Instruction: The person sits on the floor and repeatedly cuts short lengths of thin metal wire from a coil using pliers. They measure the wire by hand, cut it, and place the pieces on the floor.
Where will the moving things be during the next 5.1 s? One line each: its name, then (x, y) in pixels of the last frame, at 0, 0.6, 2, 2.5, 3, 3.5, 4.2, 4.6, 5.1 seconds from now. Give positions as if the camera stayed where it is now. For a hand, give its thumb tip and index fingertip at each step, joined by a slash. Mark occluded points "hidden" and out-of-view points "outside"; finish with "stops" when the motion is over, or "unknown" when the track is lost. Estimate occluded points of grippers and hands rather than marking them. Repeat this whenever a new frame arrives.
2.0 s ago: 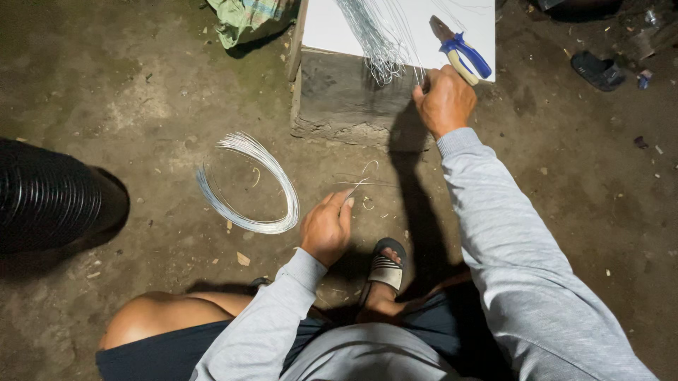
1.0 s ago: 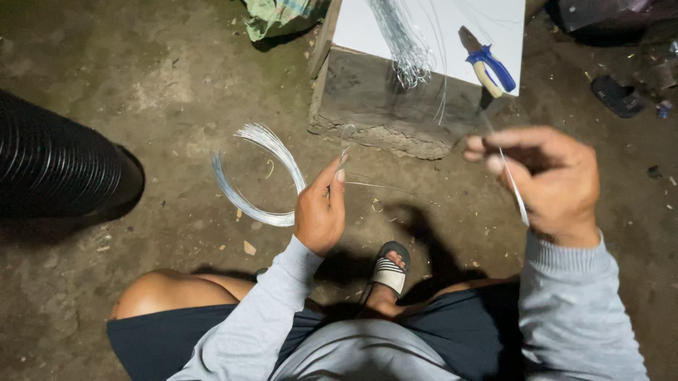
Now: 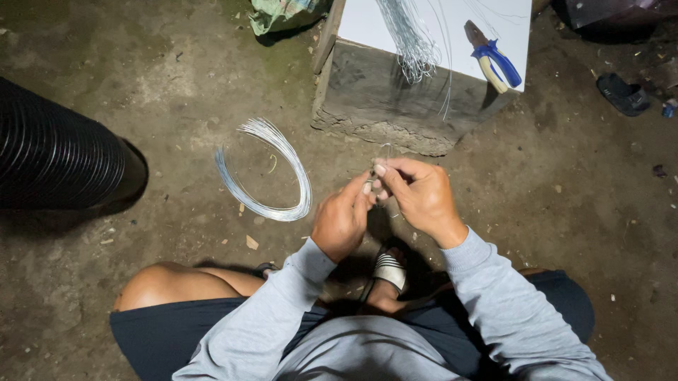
small bunch of looped thin wires: (368, 184) (381, 181) (382, 176) (371, 176) (366, 178) (384, 183) (382, 187) (382, 188) (376, 183)
left hand: (364, 190)/(371, 170) (374, 188)/(383, 186) (353, 196)/(362, 174) (346, 194)/(357, 178) (348, 189)/(353, 178) (380, 189)/(382, 180) (378, 192)/(380, 184) (378, 192)/(382, 183) (375, 186)/(378, 181)
right hand: (381, 169)/(376, 166) (399, 164)/(413, 128) (444, 149)/(451, 133) (445, 149)/(446, 130) (437, 157)/(431, 155) (391, 182)/(386, 181) (422, 175)/(402, 181) (409, 182)/(401, 182) (390, 190)/(391, 188)

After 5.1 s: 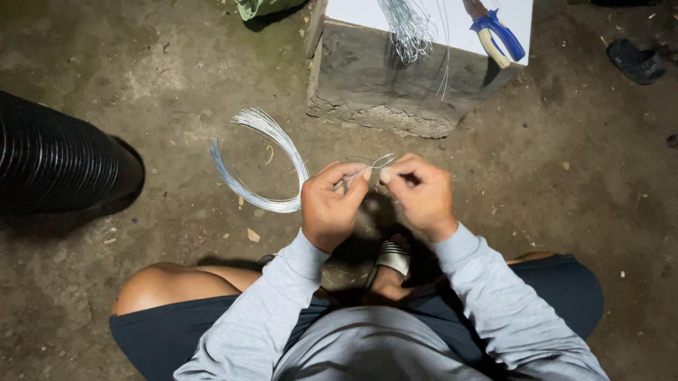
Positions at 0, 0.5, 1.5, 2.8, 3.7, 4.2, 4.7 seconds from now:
small bunch of looped thin wires: (369, 169) (373, 188) (376, 189) (376, 195) (375, 182) (380, 195) (370, 184)
left hand: (367, 174)/(369, 168) (370, 192)/(372, 184) (372, 192)/(373, 186) (372, 198)/(375, 193) (368, 186)/(370, 179) (376, 201)/(376, 194) (366, 189)/(370, 180)
right hand: (384, 176)/(386, 173) (386, 184)/(391, 179) (394, 180)/(396, 177) (386, 187)/(384, 193) (380, 199)/(386, 191) (391, 187)/(385, 189) (409, 194)/(409, 171)

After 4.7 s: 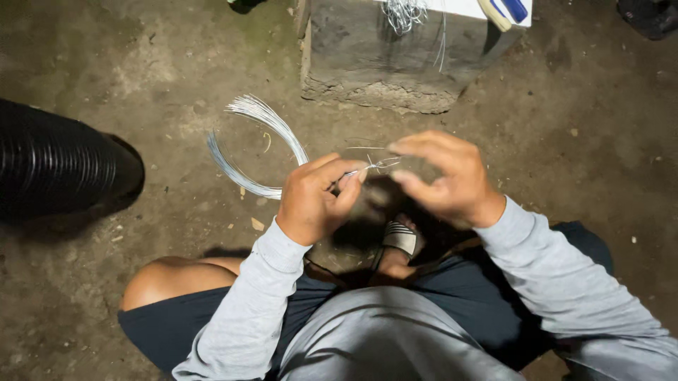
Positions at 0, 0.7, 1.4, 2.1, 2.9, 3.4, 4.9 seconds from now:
blue and cream handled pliers: (502, 10) (502, 10) (502, 10) (502, 10) (502, 10) (502, 10) outside
small bunch of looped thin wires: (363, 169) (375, 180) (381, 186) (376, 183) (383, 190) (381, 187) (315, 94)
left hand: (359, 175)/(362, 164) (366, 188)/(370, 179) (371, 194)/(376, 187) (369, 186)/(374, 178) (376, 198)/(375, 192) (373, 191)/(375, 187) (325, 150)/(329, 146)
right hand: (406, 176)/(404, 153) (387, 184)/(388, 175) (390, 186)/(391, 199) (386, 190)/(389, 180) (389, 184)/(392, 197) (395, 187)/(402, 186) (489, 6)/outside

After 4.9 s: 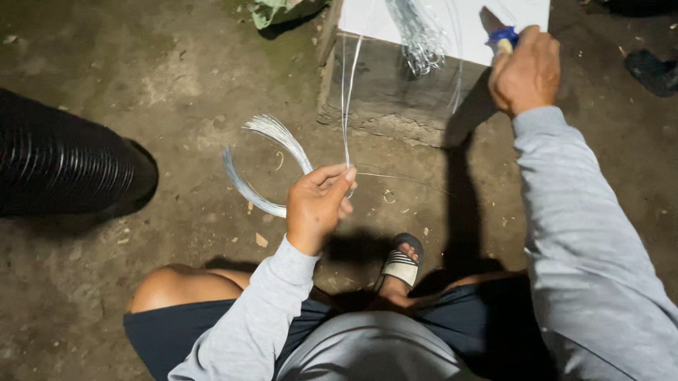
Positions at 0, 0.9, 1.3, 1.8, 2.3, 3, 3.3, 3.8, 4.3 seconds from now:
blue and cream handled pliers: (505, 40) (394, 213) (387, 217) (388, 215) (392, 220) (397, 222) (399, 213) (393, 215) (394, 217)
small bunch of looped thin wires: (345, 122) (408, 131) (405, 133) (401, 132) (407, 136) (402, 128) (403, 123) (410, 125) (407, 128)
left hand: (350, 175)/(352, 171) (352, 189)/(350, 177) (354, 190)/(349, 184) (352, 192)/(349, 183) (353, 190)/(354, 188) (356, 190)/(367, 193) (362, 193)/(357, 182) stops
right hand: (510, 55)/(525, 41) (391, 222)/(394, 217) (387, 226)/(395, 220) (388, 225)/(396, 221) (386, 230)/(391, 223) (390, 228)/(390, 211) (395, 220)/(396, 209) (387, 229)/(384, 215) (387, 226)/(390, 217)

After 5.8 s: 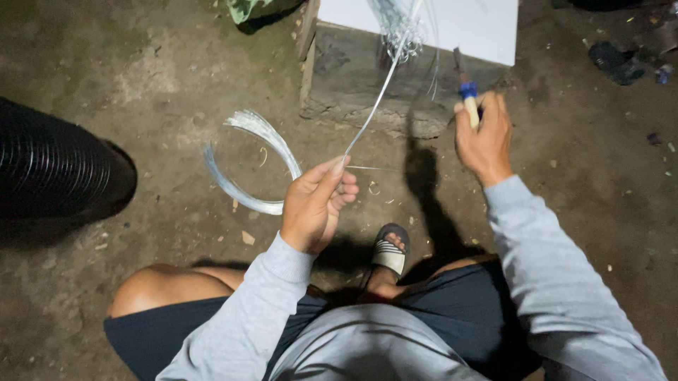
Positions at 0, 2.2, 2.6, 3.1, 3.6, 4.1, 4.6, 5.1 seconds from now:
blue and cream handled pliers: (468, 95) (485, 26) stops
small bunch of looped thin wires: (379, 169) (379, 169) (379, 169) (344, 183) (307, 197) (347, 181) (344, 171) (326, 158)
single thin wire strand: hidden hidden hidden (444, 52) (444, 52) (439, 49) (493, 59) (470, 157)
left hand: (337, 170)/(348, 162) (335, 166)/(334, 153) (327, 153)/(326, 141) (341, 172)/(345, 158) (359, 188)/(362, 176) (355, 180)/(359, 172) (354, 166)/(355, 157) (333, 151)/(332, 139)
right hand: (460, 107)/(475, 110) (431, 48)/(438, 55) (402, 191)/(403, 180) (423, 191)/(426, 182) (377, 181)/(376, 176) (439, 82)/(447, 75) (497, 57)/(501, 44) (480, 150)/(485, 145)

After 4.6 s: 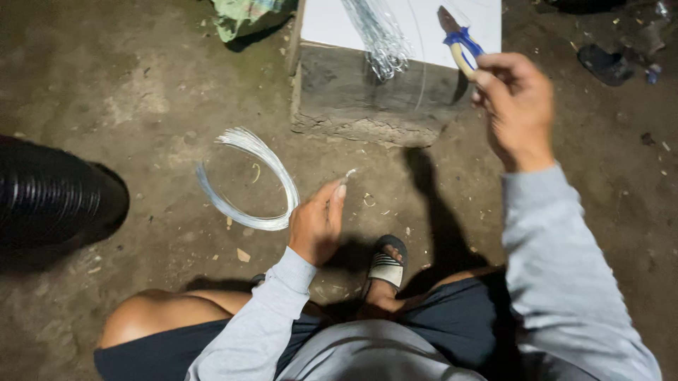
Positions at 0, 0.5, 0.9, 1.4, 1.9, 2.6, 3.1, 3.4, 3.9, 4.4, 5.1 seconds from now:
small bunch of looped thin wires: (331, 197) (311, 186) (327, 188) (347, 195) (371, 194) (360, 181) (362, 180) (356, 182) (352, 188) (334, 214) (364, 199)
single thin wire strand: (474, 83) (453, 193) (376, 194) (373, 225) (364, 230) hidden hidden hidden hidden hidden hidden
left hand: (340, 192)/(341, 182) (316, 181)/(316, 167) (325, 189)/(329, 174) (344, 201)/(347, 196) (357, 206)/(372, 199) (334, 209)/(345, 178) (334, 213)/(345, 180) (330, 213)/(340, 188) (342, 201)/(341, 181) (362, 205)/(366, 192) (364, 204)/(362, 198)
right hand: (478, 79)/(481, 66) (464, 180)/(469, 175) (387, 181)/(381, 176) (376, 170)/(372, 164) (395, 155)/(390, 150) (446, 130)/(447, 131) (454, 133)/(452, 133) (441, 140)/(429, 135) (421, 155)/(414, 156) (379, 189)/(376, 191) (404, 173)/(394, 176)

